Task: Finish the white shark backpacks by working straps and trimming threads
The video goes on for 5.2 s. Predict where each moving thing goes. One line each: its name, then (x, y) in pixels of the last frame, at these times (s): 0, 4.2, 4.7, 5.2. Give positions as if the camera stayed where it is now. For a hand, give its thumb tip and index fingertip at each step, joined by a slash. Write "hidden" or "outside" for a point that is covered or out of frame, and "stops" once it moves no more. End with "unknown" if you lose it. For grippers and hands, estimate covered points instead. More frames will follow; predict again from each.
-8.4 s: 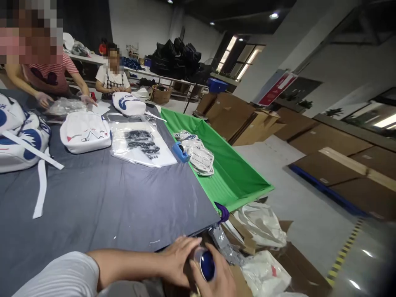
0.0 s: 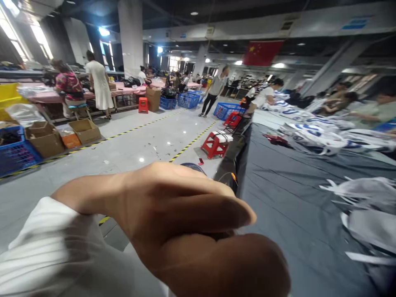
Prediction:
clear glass tea bottle: hidden hidden (226, 198) (222, 178)

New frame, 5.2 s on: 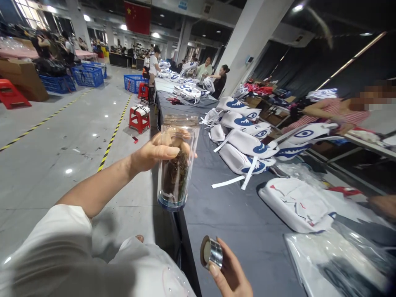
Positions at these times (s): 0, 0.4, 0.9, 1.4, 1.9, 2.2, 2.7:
clear glass tea bottle: (177, 163) (189, 216) (195, 232) (205, 264) outside outside hidden
blue and silver bottle lid: (212, 252) (236, 228) (214, 234) (240, 281) outside hidden hidden
left hand: (177, 151)/(191, 139) (192, 243)/(206, 211) (187, 250)/(203, 238) (191, 281)/outside outside outside unknown
right hand: (215, 258)/(219, 238) (235, 246)/(244, 210) (203, 249)/(207, 210) outside/(222, 240) outside unknown

